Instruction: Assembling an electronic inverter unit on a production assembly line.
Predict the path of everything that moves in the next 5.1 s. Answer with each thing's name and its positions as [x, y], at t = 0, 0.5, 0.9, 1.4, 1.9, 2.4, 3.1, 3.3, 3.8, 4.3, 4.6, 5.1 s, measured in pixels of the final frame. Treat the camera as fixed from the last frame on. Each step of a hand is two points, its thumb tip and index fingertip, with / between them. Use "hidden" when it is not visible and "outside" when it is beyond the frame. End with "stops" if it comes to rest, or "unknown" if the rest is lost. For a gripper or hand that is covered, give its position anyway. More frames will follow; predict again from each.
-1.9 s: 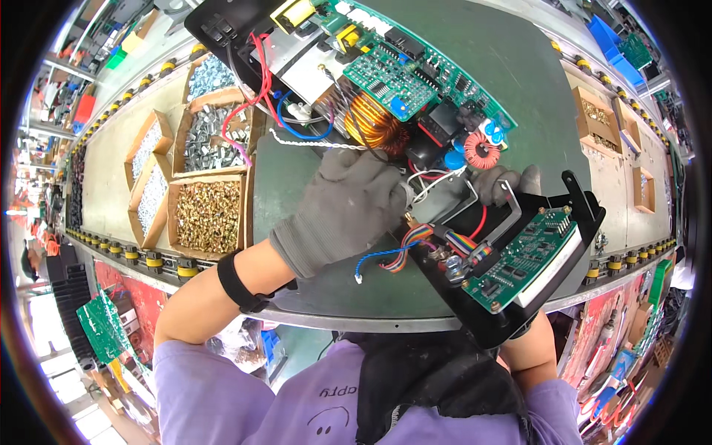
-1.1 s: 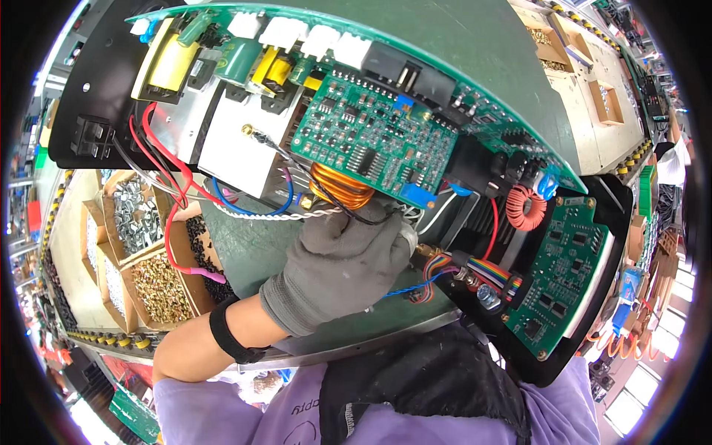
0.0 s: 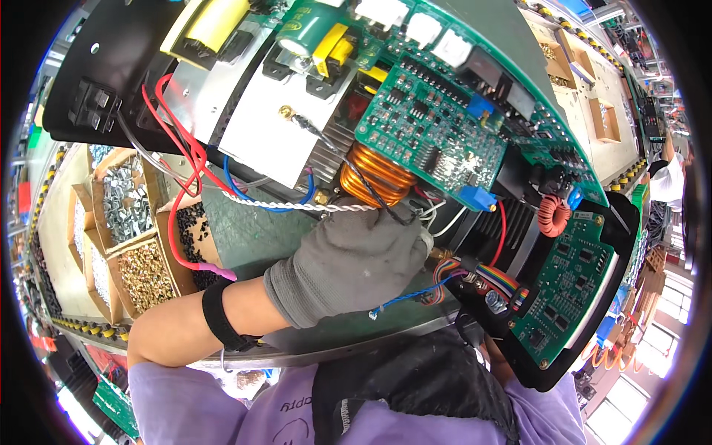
black open inverter unit with green circuit boards: [367, 161] [359, 164] [357, 170] [355, 157] [370, 152] [380, 147] [376, 145] [371, 143] [372, 135] [343, 130] [371, 148] [512, 279]
left hand: [410, 263]/[400, 240] [404, 245]/[401, 232] [402, 234]/[399, 234] [380, 234]/[380, 226] [385, 240]/[383, 237] [378, 252]/[381, 235] [381, 232]/[382, 220] [375, 231]/[380, 215] [395, 233]/[393, 225] [135, 110]/[182, 84] [148, 171]/[188, 119] [555, 135]/[639, 101]
right hand: [506, 236]/[485, 243] [509, 232]/[488, 234] [503, 236]/[483, 234] [508, 226]/[488, 218] [506, 240]/[489, 228] [509, 243]/[493, 225] [520, 233]/[505, 208] [528, 226]/[511, 198] [520, 186]/[504, 158] [406, 269]/[478, 195] [431, 242]/[456, 204] [638, 187]/[632, 135]

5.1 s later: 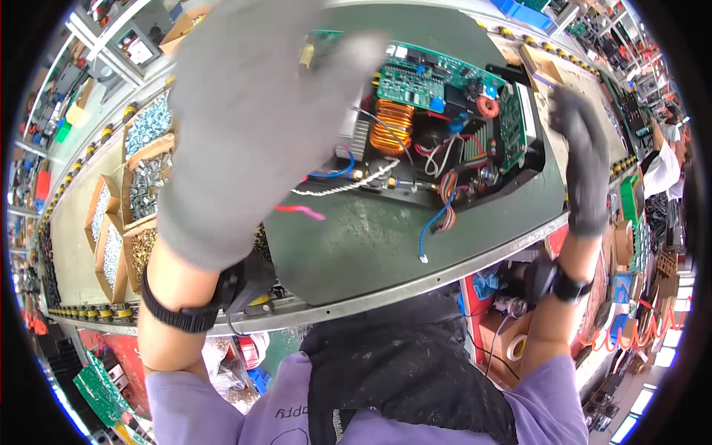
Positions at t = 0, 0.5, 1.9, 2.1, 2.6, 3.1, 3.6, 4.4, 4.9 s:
black open inverter unit with green circuit boards: [389, 122] [395, 135] [333, 120] [360, 130] [358, 128] [367, 127] [359, 125] [358, 128] [356, 121]
left hand: [354, 41]/[379, 11] [446, 58]/[406, 42] [436, 140]/[450, 110] [433, 202]/[437, 189] [430, 201]/[434, 190] [437, 204]/[434, 199] [437, 201]/[437, 194] [136, 166]/[145, 136] [217, 194]/[217, 158]
right hand: [566, 115]/[558, 86] [521, 57]/[495, 41] [506, 64]/[490, 38] [487, 60]/[448, 33] [438, 98]/[418, 69] [447, 92]/[426, 67] [437, 76]/[415, 59] [448, 249]/[466, 211] [481, 179]/[472, 158]

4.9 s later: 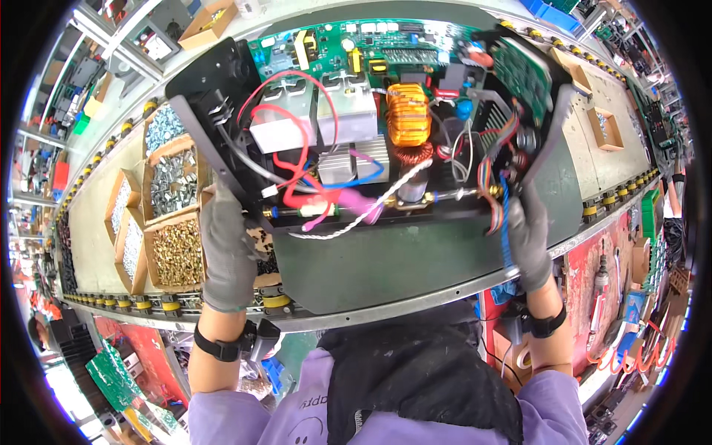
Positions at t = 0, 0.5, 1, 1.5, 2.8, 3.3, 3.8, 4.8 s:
black open inverter unit with green circuit boards: [384, 128] [384, 87] [388, 93] [388, 93] [388, 93] [371, 79] [421, 73] [405, 22]
left hand: [240, 198]/[241, 161] [267, 94]/[278, 112] [276, 249]/[269, 233] [276, 244]/[275, 227] [301, 128]/[322, 78] [474, 129]/[517, 96] [479, 52]/[505, 21] outside
right hand: [507, 197]/[500, 172] [504, 83]/[496, 71] [597, 201]/[594, 187] [571, 111]/[569, 97] [525, 59]/[509, 41] [494, 151]/[481, 138] [497, 118]/[486, 106] [442, 33]/[430, 35]

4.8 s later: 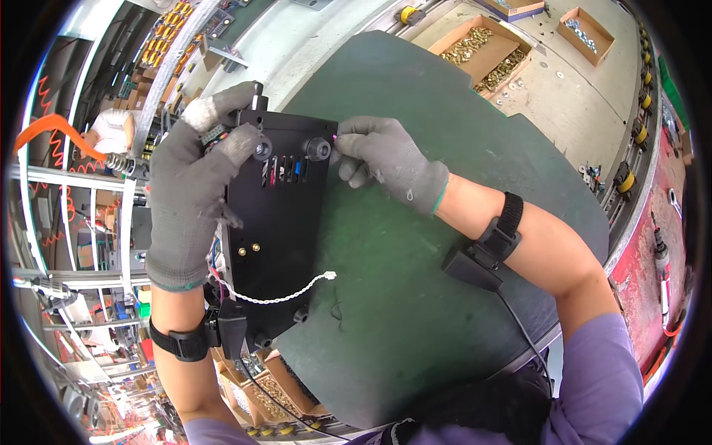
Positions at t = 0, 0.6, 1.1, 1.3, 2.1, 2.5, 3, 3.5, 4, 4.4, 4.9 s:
black open inverter unit with green circuit boards: [273, 222] [258, 255] [310, 256] [358, 224] [358, 224] [358, 224] [358, 224] [358, 224] [358, 224] [358, 224] [346, 207]
red and silver pneumatic screwdriver: [662, 261] [662, 261] [662, 261] [662, 261] hidden hidden [659, 266] [648, 259] [410, 429] [480, 406] [572, 249]
dark green work pallet: [417, 222] [417, 222] [417, 222] [417, 222] [413, 219] [431, 215] [434, 220] stops
small black screw: hidden hidden hidden hidden hidden hidden hidden hidden [353, 397] [413, 319] [493, 159]
left hand: [251, 129]/[250, 94] [216, 214]/[205, 151] [358, 226]/[360, 170] [213, 294]/[181, 257] [273, 344]/[284, 315] [350, 371]/[340, 363] [314, 372]/[317, 369] [281, 381]/[285, 367] [326, 396]/[365, 382] [394, 388]/[420, 356] [480, 155]/[467, 128]
right hand: [336, 138]/[329, 147] [338, 161]/[340, 159] [439, 172]/[428, 161] [413, 194]/[395, 173] [496, 198]/[480, 161] [519, 296]/[499, 277] [649, 257]/[656, 236] [642, 271]/[638, 241] [441, 416]/[432, 386] [482, 405]/[481, 364] [552, 262]/[554, 221]

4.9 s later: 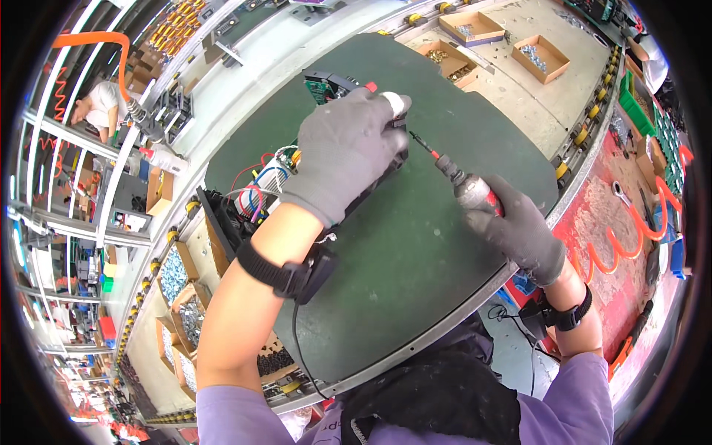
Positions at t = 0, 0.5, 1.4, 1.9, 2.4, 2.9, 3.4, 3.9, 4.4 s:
red and silver pneumatic screwdriver: [474, 191] [465, 180] [473, 170] [474, 169] [487, 201] [417, 317] [426, 308] [429, 296] [456, 231]
small black screw: hidden hidden hidden hidden hidden [339, 285] [352, 279] [358, 265] [395, 184]
left hand: [395, 124]/[388, 108] [383, 94]/[375, 98] [396, 86]/[393, 90] [398, 88]/[391, 90] [314, 138]/[333, 110] [325, 267]/[336, 245] [344, 264]/[342, 243] [346, 245]/[344, 228] [358, 241]/[372, 226]
right hand: [468, 218]/[472, 190] [460, 204]/[467, 177] [470, 198]/[483, 159] [469, 201]/[485, 160] [475, 241]/[494, 182] [425, 339]/[430, 290] [431, 332]/[437, 279] [429, 322]/[440, 270] [448, 262]/[466, 221]

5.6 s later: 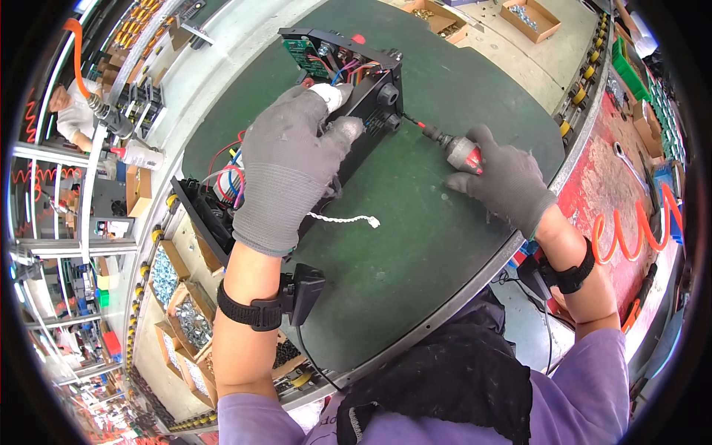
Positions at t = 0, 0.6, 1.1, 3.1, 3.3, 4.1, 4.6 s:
black open inverter unit with green circuit boards: [295, 150] [293, 151] [293, 173] [291, 271] [279, 280] [278, 282] [291, 252]
red and silver pneumatic screwdriver: [463, 154] [460, 151] [493, 168] [607, 185] [607, 185] [607, 185] hidden
left hand: [352, 126]/[338, 94] [353, 126]/[336, 95] [262, 135]/[284, 95] [398, 294]/[393, 275] [384, 253]/[375, 248] [365, 252]/[364, 227] [359, 312]/[351, 293]
right hand: [454, 182]/[477, 143] [455, 181]/[476, 137] [498, 168]/[519, 134] [444, 242]/[452, 188] [429, 262]/[436, 208] [433, 285]/[421, 263] [401, 222]/[396, 205]

